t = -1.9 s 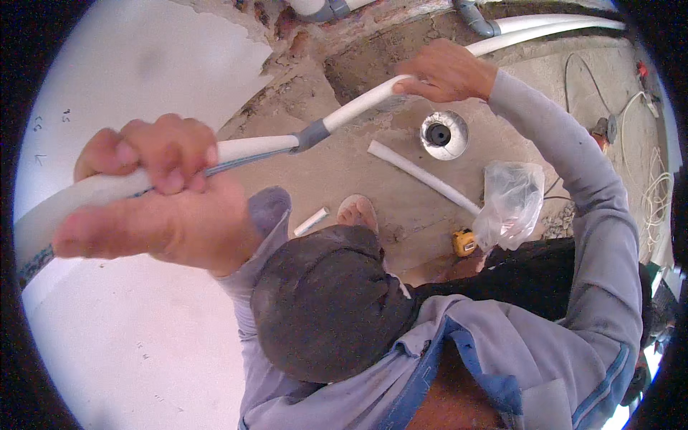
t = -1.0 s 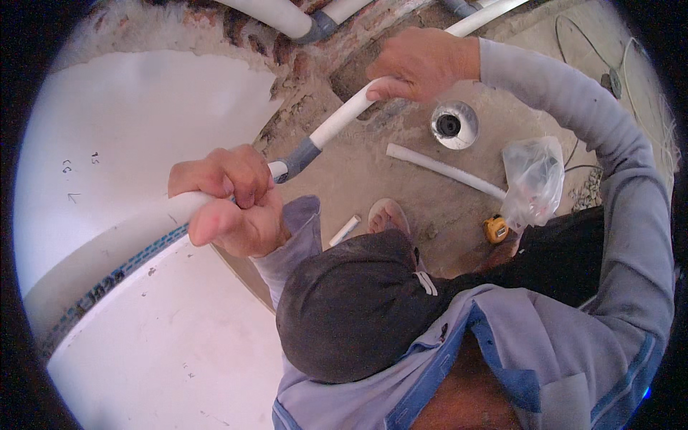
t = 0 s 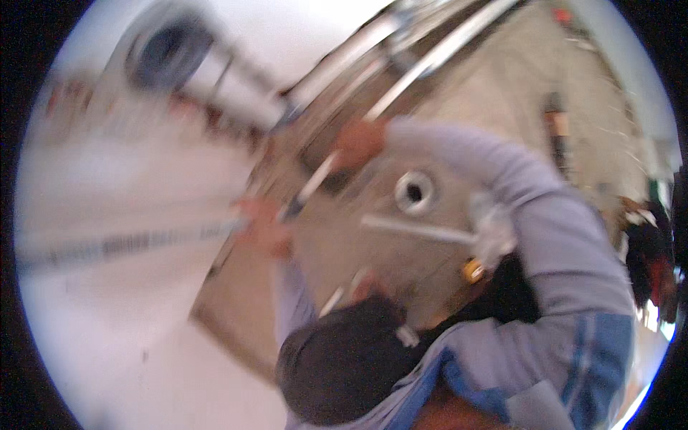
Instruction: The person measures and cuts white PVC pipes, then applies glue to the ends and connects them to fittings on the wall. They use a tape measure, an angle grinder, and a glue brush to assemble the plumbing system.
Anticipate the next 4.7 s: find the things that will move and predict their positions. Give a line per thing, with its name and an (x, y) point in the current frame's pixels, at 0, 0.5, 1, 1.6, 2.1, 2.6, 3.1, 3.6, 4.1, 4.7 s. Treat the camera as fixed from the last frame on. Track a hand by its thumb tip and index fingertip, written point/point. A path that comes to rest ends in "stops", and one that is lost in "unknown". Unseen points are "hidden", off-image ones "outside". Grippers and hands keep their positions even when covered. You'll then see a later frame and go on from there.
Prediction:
long white PVC pipe assembly with gray elbow: (290, 210) (319, 229) (304, 221) (295, 193) (318, 204) (320, 210) (308, 222) (305, 156) (234, 129) (297, 195)
left hand: (252, 205)/(251, 198) (265, 248)/(269, 233) (264, 233)/(272, 225) (268, 197)/(272, 191) (280, 201)/(290, 201) (270, 212)/(281, 206) (272, 230)/(278, 224) (272, 137)/(278, 141) (294, 129)/(281, 125) (121, 181)/(71, 180)
right hand: (332, 170)/(339, 156) (354, 192)/(368, 170) (339, 182)/(355, 166) (336, 151)/(350, 136) (415, 57)/(433, 67) (421, 70)/(414, 80) (416, 73)/(406, 84) (425, 65)/(421, 67) (233, 146)/(233, 114) (198, 131)/(214, 105)

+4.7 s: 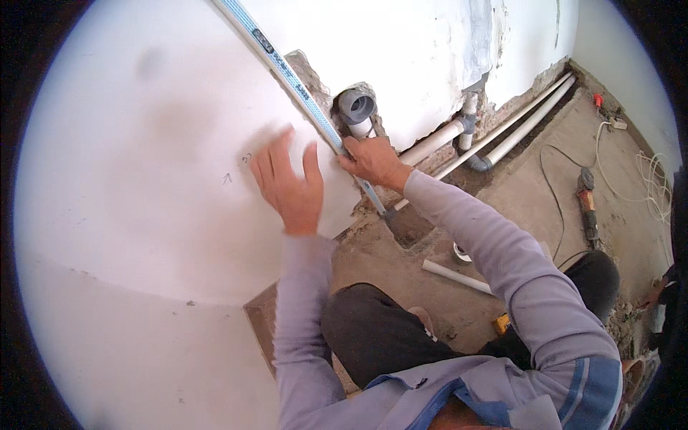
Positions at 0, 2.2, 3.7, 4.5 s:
long white PVC pipe assembly with gray elbow: (387, 216) (361, 197) (385, 210) (383, 212)
left hand: (314, 146)/(288, 126) (322, 106)/(285, 82) (320, 139)/(267, 104) (316, 113)/(286, 104)
right hand: (341, 156)/(353, 147) (365, 206)/(371, 200) (376, 313)/(358, 284) (374, 387)/(344, 360)

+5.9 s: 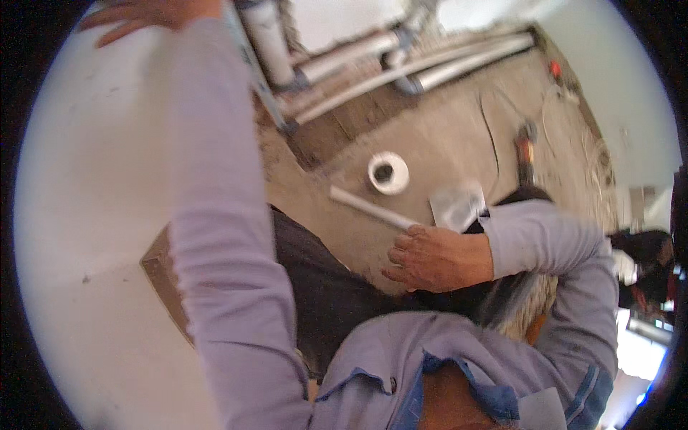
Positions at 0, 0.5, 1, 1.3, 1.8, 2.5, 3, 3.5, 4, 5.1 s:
long white PVC pipe assembly with gray elbow: (288, 128) (310, 123) stops
clear plastic bag of gray pipe fittings: (458, 205) (458, 205) (458, 205) (471, 204) (477, 191) (466, 193) (462, 200) (458, 198) (452, 192) (459, 204)
right hand: (413, 285)/(394, 269) (464, 252)/(455, 239) (476, 256)/(477, 231) (492, 208)/(488, 211) (529, 199)/(526, 196) (476, 212)/(485, 170) (478, 217)/(481, 185) (455, 222)/(471, 195) (455, 220)/(457, 203) (475, 223)/(477, 213)

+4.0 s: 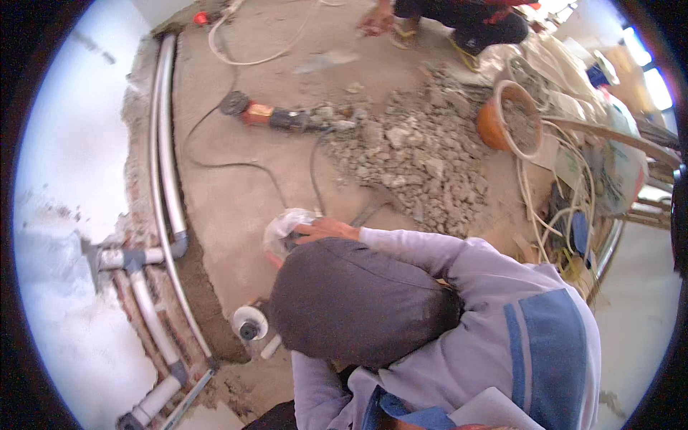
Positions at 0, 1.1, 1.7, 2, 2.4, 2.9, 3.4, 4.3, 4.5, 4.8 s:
left hand: (314, 269)/(274, 255) (318, 245)/(277, 234) (308, 254)/(275, 238) (300, 261)/(272, 244) (315, 250)/(286, 239) (311, 255)/(279, 243) (301, 247)/(275, 238) (295, 246)/(270, 236) (291, 239)/(276, 229) (286, 231)/(274, 223)
right hand: (318, 247)/(301, 236) (328, 218)/(317, 212) (321, 236)/(305, 226) (319, 249)/(300, 234) (326, 246)/(295, 235) (315, 224)/(307, 213) (319, 234)/(294, 235) (309, 215)/(293, 186) stops

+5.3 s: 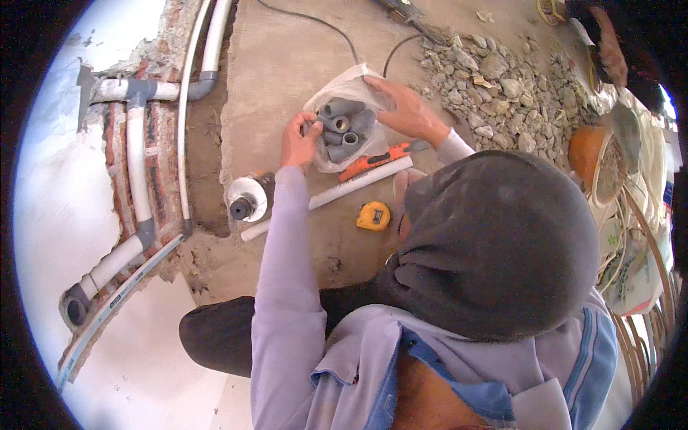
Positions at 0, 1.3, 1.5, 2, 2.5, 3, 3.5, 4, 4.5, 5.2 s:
long white PVC pipe assembly with gray elbow: (186, 229) (184, 242) (182, 239) (174, 229) (159, 220) (152, 218) (179, 256) stops
clear plastic bag of gray pipe fittings: (346, 120) (309, 145) stops
small gray PVC elbow fitting: (312, 128) hidden hidden hidden (67, 367) (74, 378) (71, 371) (71, 369) (64, 359) (67, 354)
left hand: (318, 127)/(313, 121) (69, 360)/(70, 358) (62, 353)/(61, 348) (62, 348)/(56, 338) (70, 352)/(63, 349) (70, 348)/(73, 363) (70, 307)/(71, 316) (64, 313)/(63, 327) stops

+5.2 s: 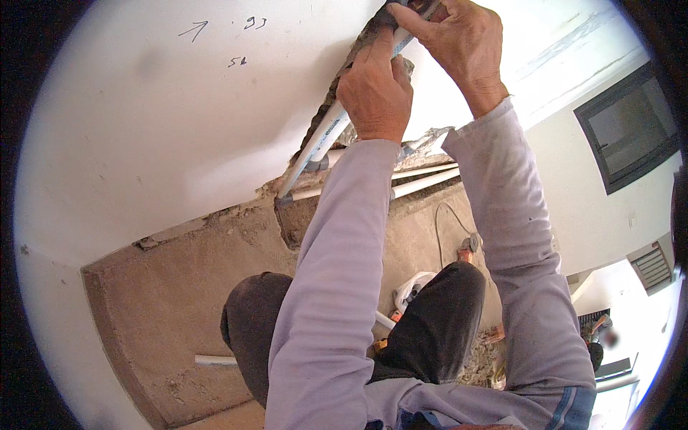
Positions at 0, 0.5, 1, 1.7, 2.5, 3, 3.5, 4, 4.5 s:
long white PVC pipe assembly with gray elbow: (283, 200) (282, 202) (274, 205) (273, 205) (274, 204) (275, 204) (289, 199) (347, 207) (356, 209)
small gray PVC elbow fitting: (393, 12) (384, 23) (390, 19) (397, 10) (394, 11) (393, 11) (490, 40) (465, 270) hidden
left hand: (401, 58)/(388, 34) (408, 46)/(388, 39) (418, 50)/(391, 36) (393, 24)/(387, 25) (424, 35)/(398, 34) (424, 36)/(395, 33) (409, 37)/(387, 38) (350, 35)/(335, 26) (344, 29)/(337, 48)
right hand: (398, 10)/(424, 4) (400, 6)/(427, 2) (404, 1)/(425, 4) outside/(425, 7) outside/(423, 6) (404, 1)/(421, 7) (508, 58)/(512, 45) (470, 273)/(469, 276) (436, 326)/(434, 328)

